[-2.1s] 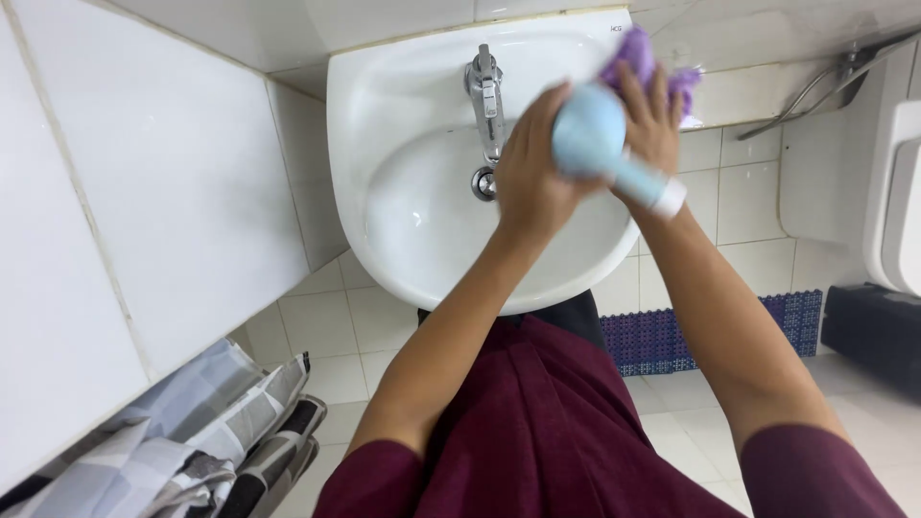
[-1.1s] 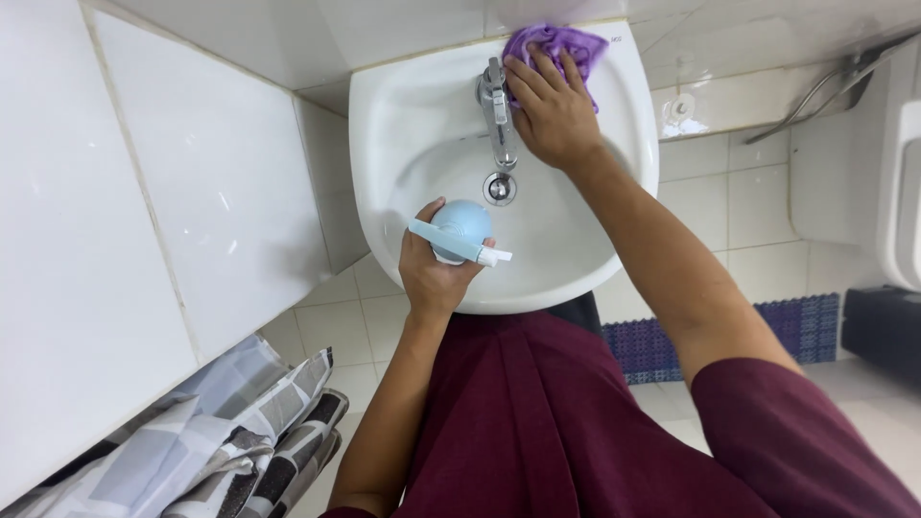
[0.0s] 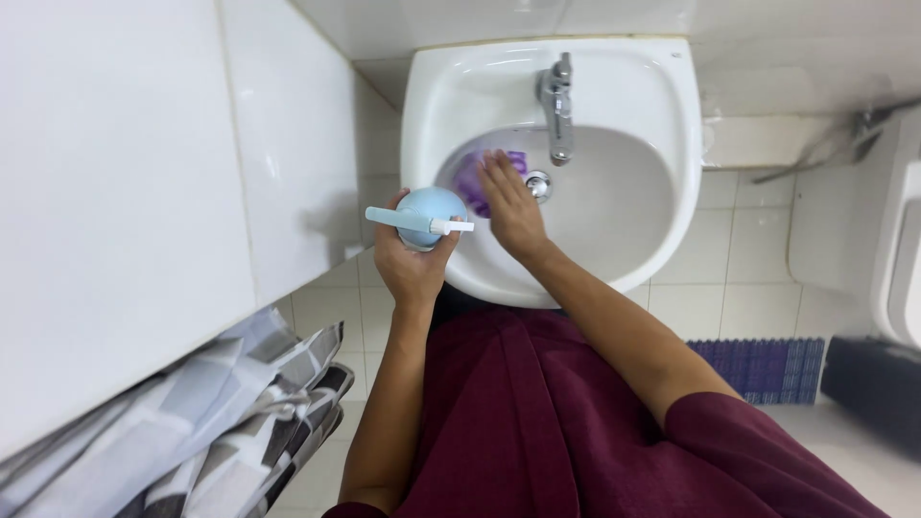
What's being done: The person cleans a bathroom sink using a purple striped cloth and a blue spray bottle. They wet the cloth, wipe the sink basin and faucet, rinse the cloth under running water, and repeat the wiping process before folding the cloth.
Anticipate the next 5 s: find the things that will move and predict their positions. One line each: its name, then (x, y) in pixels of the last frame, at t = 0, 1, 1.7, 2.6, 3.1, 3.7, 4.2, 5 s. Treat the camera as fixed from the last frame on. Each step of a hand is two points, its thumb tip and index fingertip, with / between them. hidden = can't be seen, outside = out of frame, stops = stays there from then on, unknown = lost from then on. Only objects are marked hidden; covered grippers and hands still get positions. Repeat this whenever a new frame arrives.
light blue spray bottle: (427, 220) (442, 176) (476, 131) (483, 80) stops
purple striped cloth: (486, 178) (630, 232) (611, 201) (562, 207) (733, 300) (863, 421) (851, 420) outside
left hand: (464, 224)/(406, 195) (470, 193)/(422, 159) (494, 111)/(469, 104) (566, 225)/(554, 187) (701, 284)/(724, 249) (847, 402)/(885, 404) (832, 409)/(894, 400) (916, 387)/(914, 381)
right hand: (510, 182)/(491, 151) (630, 241)/(626, 230) (655, 183)/(614, 174) (584, 175)/(565, 158) (775, 325)/(773, 324) outside/(908, 419) (902, 438)/(862, 410) outside

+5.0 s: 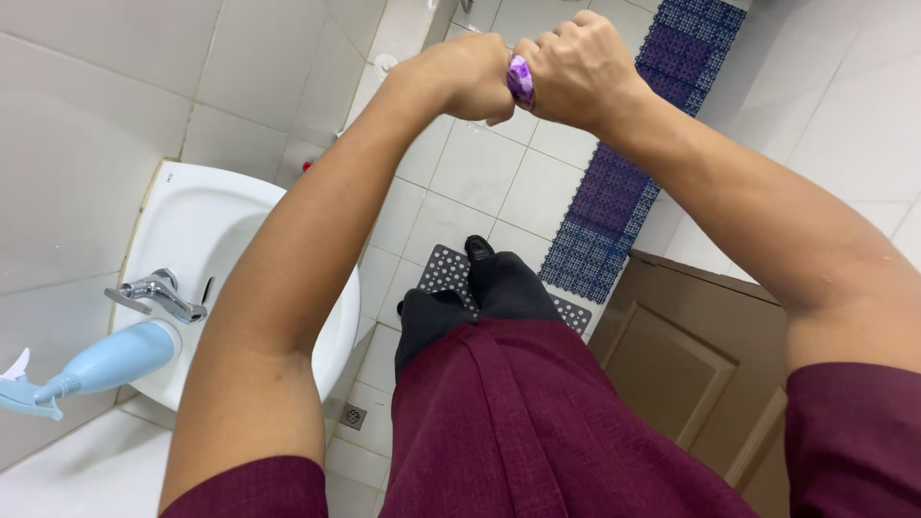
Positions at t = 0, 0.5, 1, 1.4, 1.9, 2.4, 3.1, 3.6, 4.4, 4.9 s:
light blue spray bottle: (106, 363) (106, 363) (106, 363) (106, 363) (106, 363) (106, 363) (159, 391) (231, 386) (243, 399) (239, 397)
purple striped cloth: (520, 81) (506, 90) (527, 144) (509, 116) (501, 131) (359, 225) (271, 314) (227, 281) (162, 289) (186, 302)
left hand: (488, 103)/(485, 99) (516, 117)/(502, 118) (509, 113)/(508, 104) (496, 133)/(492, 137) (503, 154)/(498, 154) (307, 276)/(262, 260) (96, 387)/(76, 367) (168, 365)/(183, 352) (173, 402)/(172, 380) (174, 402)/(170, 379)
right hand: (514, 75)/(551, 75) (515, 109)/(524, 74) (508, 168)/(503, 182) (519, 104)/(531, 109) (507, 119)/(522, 116) (356, 201)/(350, 203) (260, 287)/(260, 290) (217, 269)/(212, 262) (153, 305)/(194, 287) (173, 319)/(192, 312)

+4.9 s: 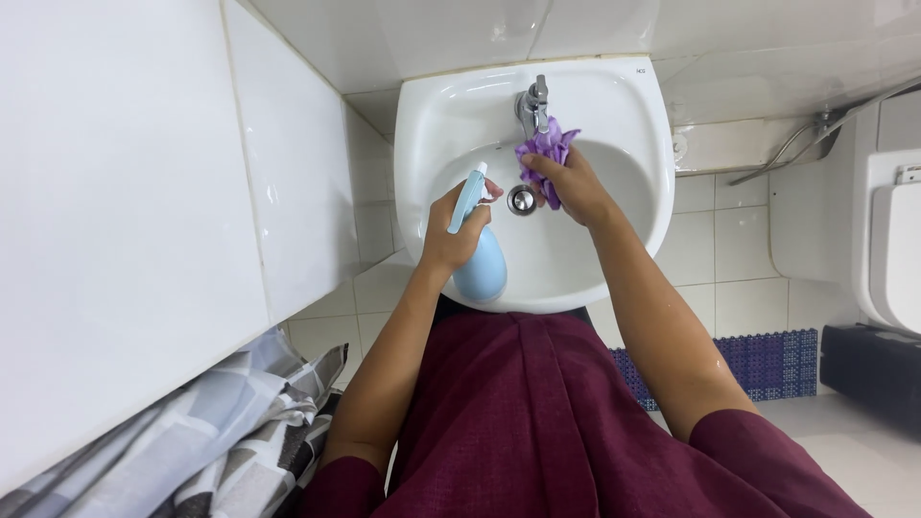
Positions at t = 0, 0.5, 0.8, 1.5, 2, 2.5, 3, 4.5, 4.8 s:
light blue spray bottle: (479, 252) (486, 257) (468, 248) (464, 262) (486, 270) (502, 265) (496, 268) (520, 242) (519, 247)
purple striped cloth: (547, 155) (565, 167) (475, 155) (594, 175) (529, 95) (524, 116) (530, 71) (549, 128) (537, 147)
left hand: (482, 212)/(497, 195) (485, 216)/(499, 200) (454, 214)/(462, 191) (448, 227)/(454, 198) (475, 242)/(482, 210) (493, 230)/(499, 198) (491, 234)/(494, 201) (519, 205)/(517, 175) (516, 209)/(514, 179)
right hand: (528, 153)/(528, 160) (544, 165)/(540, 169) (507, 174)/(489, 129) (583, 159)/(586, 143) (523, 82)/(523, 76) (520, 113)/(515, 108) (538, 74)/(539, 67) (551, 119)/(552, 114) (540, 130)/(529, 138)

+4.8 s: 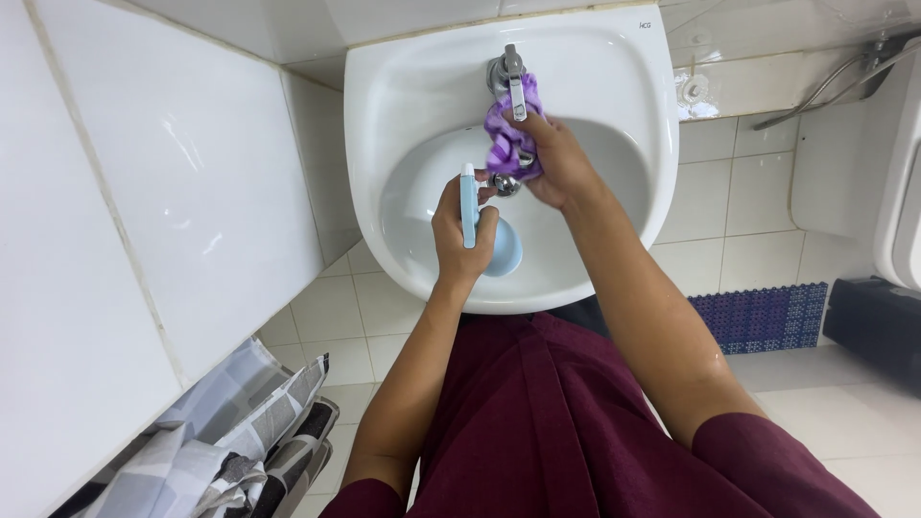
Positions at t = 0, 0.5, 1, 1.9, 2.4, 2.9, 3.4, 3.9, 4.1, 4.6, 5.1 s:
light blue spray bottle: (495, 242) (475, 241) (486, 251) (456, 252) (472, 282) (529, 321) (680, 420) (729, 512) outside outside outside
purple striped cloth: (512, 132) (516, 145) (517, 147) (536, 144) (561, 261) (603, 288) (649, 348) (673, 459) outside outside outside
left hand: (486, 210)/(483, 173) (465, 215)/(462, 180) (475, 223)/(472, 188) (443, 227)/(439, 191) (464, 250)/(458, 216) (524, 296)/(530, 258) (677, 379)/(716, 354) (749, 508)/(793, 477) outside/(809, 512) outside outside
right hand: (513, 113)/(503, 119) (523, 136)/(519, 128) (519, 129)/(509, 141) (538, 125)/(530, 146) (568, 258)/(559, 245) (598, 294)/(588, 268) (673, 368)/(626, 323) (700, 472)/(691, 440) outside outside outside

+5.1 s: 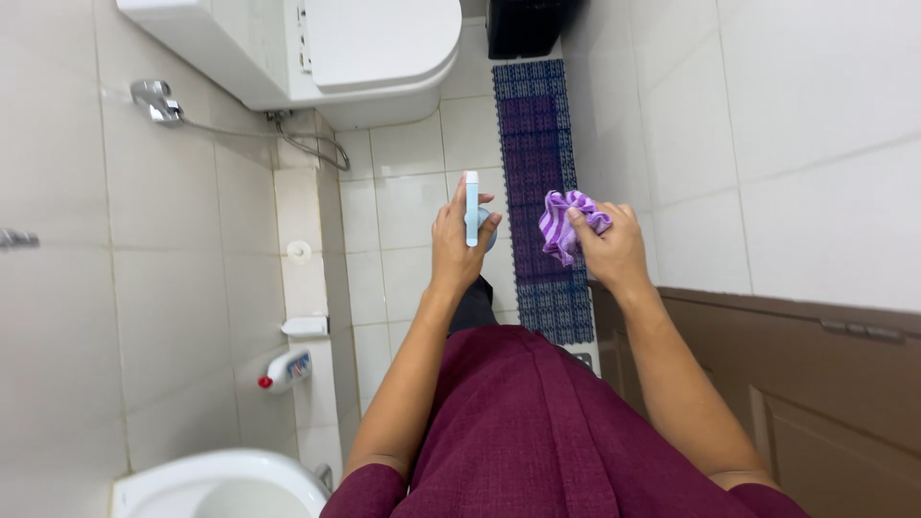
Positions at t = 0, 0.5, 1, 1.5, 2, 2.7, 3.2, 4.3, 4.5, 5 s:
light blue spray bottle: (476, 217) (462, 83) (470, 11) outside (394, 6) stops
purple striped cloth: (570, 224) (567, 100) outside outside outside outside outside outside outside outside
left hand: (499, 217)/(468, 175) (479, 75)/(456, 42) outside/(458, 1) outside (402, 7)/outside outside outside outside outside outside
right hand: (569, 212)/(578, 212) (584, 89)/(576, 88) outside outside outside outside outside outside outside outside

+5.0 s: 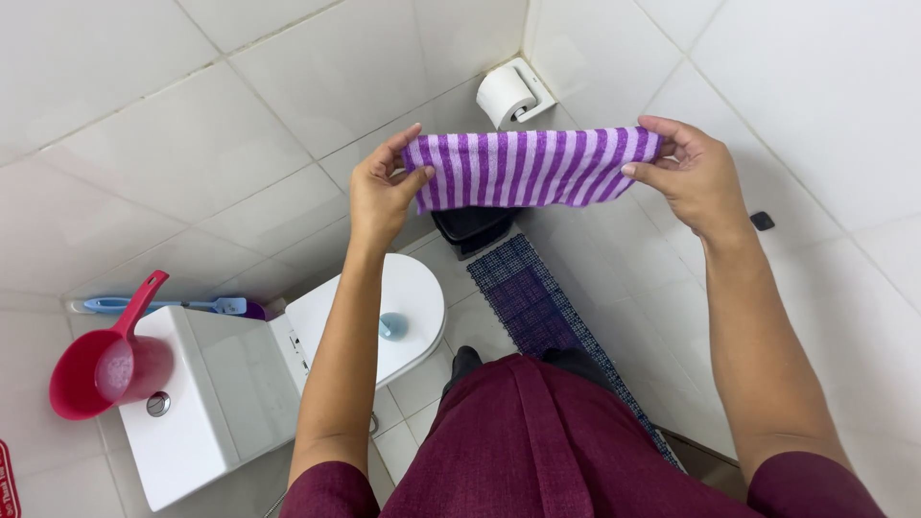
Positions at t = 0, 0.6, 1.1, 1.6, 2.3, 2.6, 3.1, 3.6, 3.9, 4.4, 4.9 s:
purple striped cloth: (528, 168) (512, 141) (543, 178) (487, 195) (510, 219) (520, 264) (550, 253) (502, 436) outside outside outside
left hand: (430, 167)/(418, 128) (415, 108)/(422, 117) (541, 152)/(538, 140) (467, 149)/(473, 136) (476, 214)/(465, 194) (498, 254)/(503, 258) (500, 264)/(507, 257) (516, 460)/(479, 450) outside outside outside
right hand: (628, 159)/(636, 126) (607, 98)/(609, 91) (554, 144)/(545, 128) (547, 212)/(548, 204) (532, 208)/(528, 196) (537, 243)/(532, 243) (588, 218)/(585, 210) (521, 409)/(500, 403) outside outside outside

